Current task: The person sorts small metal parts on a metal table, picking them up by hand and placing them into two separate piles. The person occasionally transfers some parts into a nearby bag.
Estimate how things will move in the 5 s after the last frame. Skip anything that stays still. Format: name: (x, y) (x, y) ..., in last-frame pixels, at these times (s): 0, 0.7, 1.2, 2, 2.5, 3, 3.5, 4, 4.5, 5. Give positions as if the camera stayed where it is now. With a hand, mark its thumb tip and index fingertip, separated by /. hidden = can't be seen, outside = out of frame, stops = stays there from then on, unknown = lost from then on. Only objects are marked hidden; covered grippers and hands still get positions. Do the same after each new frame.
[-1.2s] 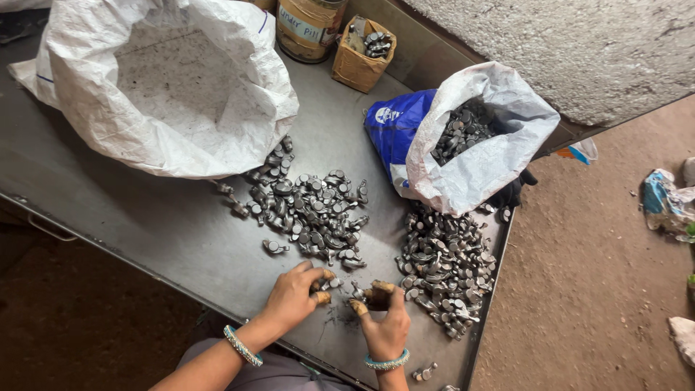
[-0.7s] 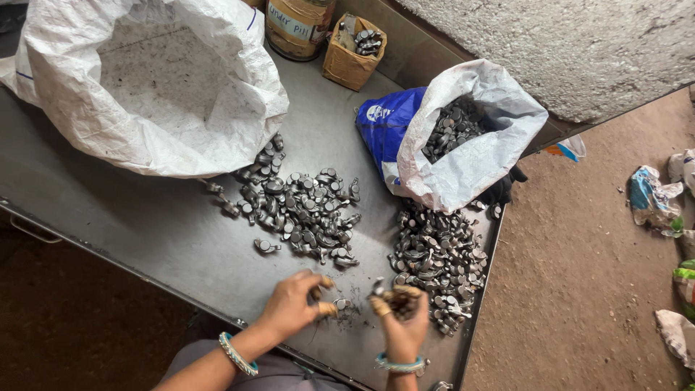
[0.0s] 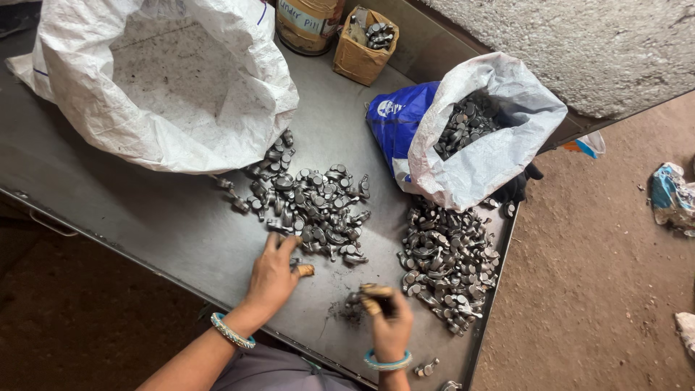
small silver metal part: (292, 263) (357, 299) (362, 306) hidden hidden hidden hidden hidden hidden hidden
small silver metal part: (354, 258) (354, 258) (354, 258) (349, 257) (371, 284) (365, 295) (368, 299) hidden hidden hidden
small silver metal part: hidden hidden hidden hidden hidden hidden hidden (319, 263) (334, 274) (356, 290)
handful of small metal parts: hidden hidden hidden hidden hidden hidden hidden hidden (302, 288) (317, 309)
left hand: (308, 269)/(298, 241) (351, 312)/(347, 297) (349, 307)/(346, 302) (308, 285)/(303, 236) (330, 296)/(321, 262) (355, 307)/(346, 290) (346, 303)/(337, 287) (320, 264)/(316, 248) (322, 265)/(321, 262) (340, 284)/(344, 290)
right hand: (365, 300)/(369, 292) (379, 303)/(385, 294) (378, 303)/(378, 294) (350, 268)/(358, 249) (382, 293)/(388, 271) (375, 302)/(374, 281) (383, 295)/(379, 287) (335, 286)/(346, 268) (351, 293)/(362, 273) (372, 293)/(368, 281)

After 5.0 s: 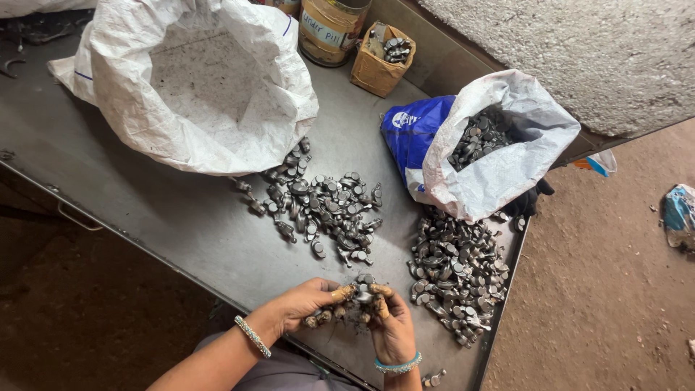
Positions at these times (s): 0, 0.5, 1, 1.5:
small silver metal part: (364, 296) (365, 306) (391, 312) hidden
handful of small metal parts: (324, 314) (329, 316) (326, 307) (311, 252)
left hand: (347, 290)/(351, 296) (351, 287)/(353, 303) (341, 278)/(347, 295) (317, 259)/(313, 240)
right hand: (379, 301)/(376, 289) (384, 304)/(374, 303) (373, 306)/(375, 297) (359, 299)/(348, 283)

